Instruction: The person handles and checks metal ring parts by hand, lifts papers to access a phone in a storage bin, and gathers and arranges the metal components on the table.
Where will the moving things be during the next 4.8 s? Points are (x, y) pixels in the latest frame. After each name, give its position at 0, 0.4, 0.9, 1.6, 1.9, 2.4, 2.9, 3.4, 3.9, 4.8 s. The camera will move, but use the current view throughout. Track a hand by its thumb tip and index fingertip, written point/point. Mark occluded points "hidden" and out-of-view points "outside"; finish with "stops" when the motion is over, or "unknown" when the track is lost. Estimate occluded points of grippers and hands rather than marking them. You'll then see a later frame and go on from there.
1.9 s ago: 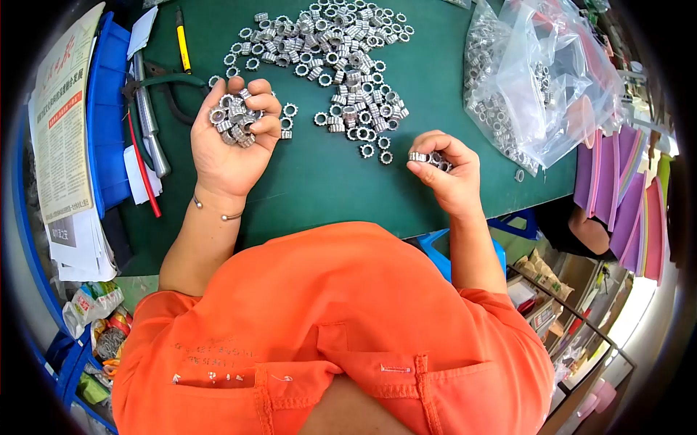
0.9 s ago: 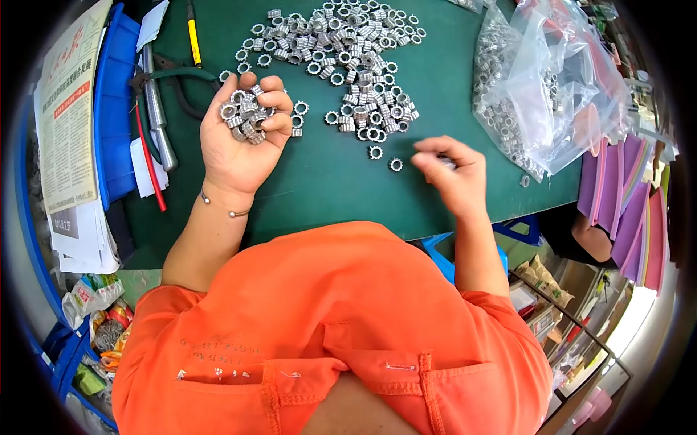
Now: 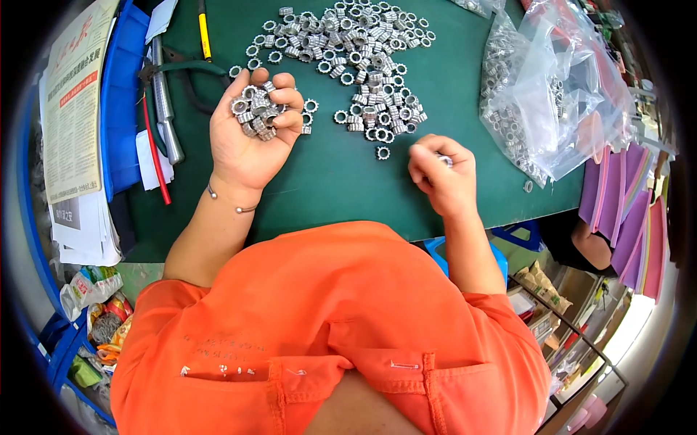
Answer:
large handful of metal rings: (258, 110) (257, 110) (252, 104) (248, 105) (250, 105) (250, 105) (246, 104) (247, 105) (244, 103) (218, 98)
small bunch of metal rings: hidden hidden hidden (387, 143) (386, 141) (438, 128) (420, 128) (402, 127) (388, 119) (360, 103)
left hand: (242, 74)/(257, 74) (243, 73)/(256, 73) (231, 73)/(244, 60) (226, 72)/(240, 62) (226, 72)/(240, 63) (228, 72)/(237, 64) (223, 71)/(234, 63) (226, 72)/(236, 64) (221, 73)/(234, 64) (191, 71)/(201, 61)
right hand: (418, 153)/(420, 154) (423, 147)/(433, 139) (543, 83)/(548, 77) (387, 154)/(392, 147) (386, 154)/(406, 128) (438, 110)/(423, 115) (379, 121)/(383, 114) (397, 120)/(395, 112) (364, 103)/(360, 92) (374, 88)/(351, 88)

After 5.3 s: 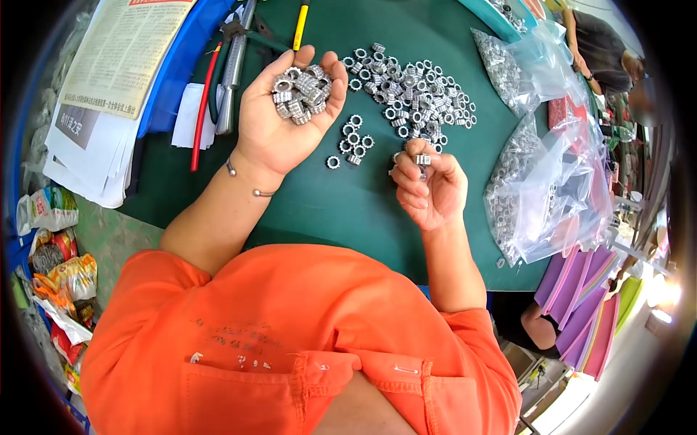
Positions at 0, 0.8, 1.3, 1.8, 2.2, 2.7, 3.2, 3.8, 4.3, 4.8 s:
large handful of metal rings: (302, 94) (300, 91) (299, 90) (311, 96) (327, 113) (328, 115) (330, 117) (333, 124) (365, 127) hidden
small bunch of metal rings: (421, 162) (405, 147) (385, 124) (373, 121) (393, 144) (401, 153) (406, 140) (572, 202) hidden hidden
left hand: (287, 56)/(304, 52) (284, 54)/(301, 50) (283, 55)/(298, 49) (293, 61)/(316, 49) (308, 73)/(337, 62) unknown
right hand: (436, 152)/(418, 147) (407, 133)/(402, 126) (381, 121)/(381, 115) (363, 123)/(365, 121) (363, 128)/(368, 105) (412, 136)/(388, 125) (402, 123)/(397, 112) (564, 164)/(566, 161) (495, 146)/(476, 123) (423, 111)/(416, 99)

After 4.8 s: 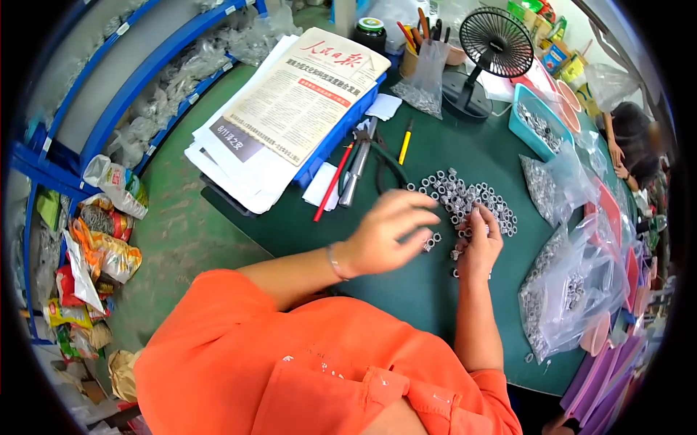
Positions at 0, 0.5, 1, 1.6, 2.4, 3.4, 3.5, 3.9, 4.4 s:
stack of papers with newspaper on top: (292, 109) (288, 112) (284, 110) (273, 72) (299, 36) (315, 33) (318, 34) (318, 38) (316, 40)
smartphone: hidden hidden hidden (239, 120) (279, 93) (280, 96) (278, 104) (276, 108) (277, 112)
left hand: (424, 232)/(431, 220) (238, 195)/(243, 181) (219, 146)/(194, 132) (190, 139)/(169, 129) (287, 111)/(264, 88) (289, 112)/(271, 79) (289, 101)/(270, 80) (271, 72)/(269, 77) (261, 71)/(266, 79)
right hand: (474, 214)/(471, 206) (393, 196)/(400, 159) (299, 186)/(277, 124) (298, 108)/(291, 95) (325, 37)/(328, 42) (342, 19)/(342, 22) (345, 17)/(344, 20) (346, 21)/(346, 22) (345, 22)/(342, 28)

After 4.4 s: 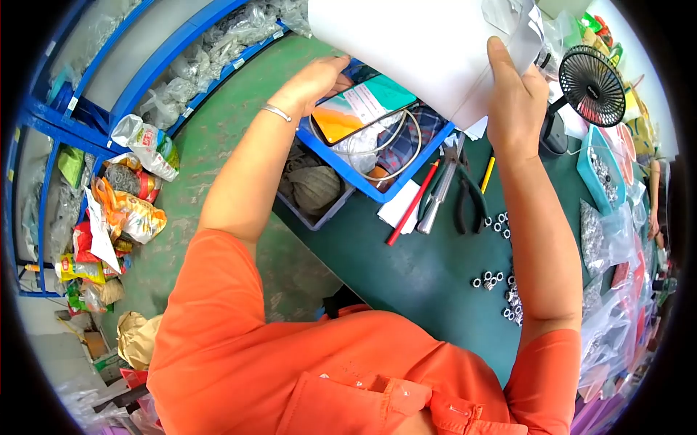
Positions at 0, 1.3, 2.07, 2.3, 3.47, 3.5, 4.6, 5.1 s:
stack of papers with newspaper on top: (425, 35) (409, 37) (384, 102) (390, 122) stops
small bunch of metal rings: hidden hidden hidden hidden (505, 306) (505, 306) (532, 295) (533, 304)
left hand: (349, 55)/(348, 64) (373, 114)/(355, 67) (249, 87)/(270, 90) (214, 101)/(224, 96) (499, 306)/(502, 302) (498, 307)/(503, 303) (489, 275)/(489, 272) (488, 275)/(490, 271)
right hand: (496, 39)/(482, 40) (493, 51)/(480, 50) (387, 199)/(389, 177) (479, 281)/(487, 272) (503, 313)/(515, 302) (502, 313)/(514, 303) (540, 295)/(540, 283) (531, 303)/(534, 291)

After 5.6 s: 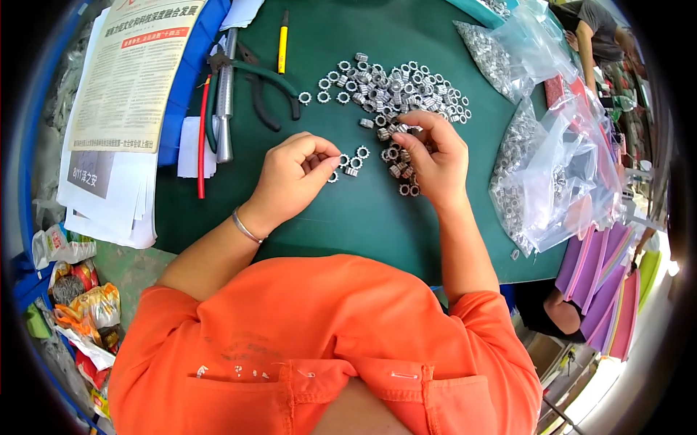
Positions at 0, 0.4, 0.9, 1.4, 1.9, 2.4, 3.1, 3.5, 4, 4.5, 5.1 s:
small bunch of metal rings: (401, 130) (415, 153) (413, 153) (411, 154) (417, 151) (424, 148) (385, 133) (427, 194) (421, 192) (431, 205) (436, 211)
cluster of several metal rings: (352, 162) (352, 162) (352, 162) (352, 162) (352, 162) (352, 162) (352, 162) (352, 162) (352, 162) (372, 169) (366, 186)
right hand: (396, 137)/(403, 123) (404, 155)/(434, 131) (406, 139)/(407, 128) (416, 157)/(409, 142) (413, 127)/(420, 115) (426, 147)/(420, 135) (388, 138)/(383, 136) (429, 177)/(416, 175) (421, 191)/(417, 189) (414, 199)/(424, 193) (420, 206)/(428, 202)

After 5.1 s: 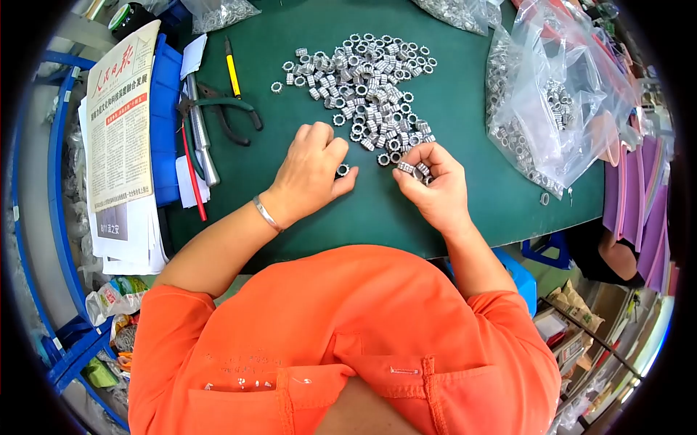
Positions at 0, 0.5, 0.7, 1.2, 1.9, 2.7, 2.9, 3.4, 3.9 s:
small bunch of metal rings: (416, 171) (412, 175) (408, 176) (419, 168) (433, 157) (428, 146) (432, 153) (455, 167) (443, 134)
cluster of several metal rings: (340, 167) (326, 157) (320, 153) (305, 141) (294, 175) (305, 189) stops
left hand: (347, 169)/(340, 152) (339, 161)/(346, 153) (340, 158)/(346, 149) (321, 135)/(318, 124) (310, 183)/(299, 171) (317, 164)/(321, 166) (318, 171)/(327, 164) stops
right hand: (396, 171)/(404, 164) (395, 176)/(403, 170) (393, 177)/(399, 170) (449, 145)/(444, 148) (437, 156)/(431, 146) (415, 145)/(421, 133) (415, 152)/(420, 141) (449, 148)/(437, 137) (434, 130)/(434, 127)

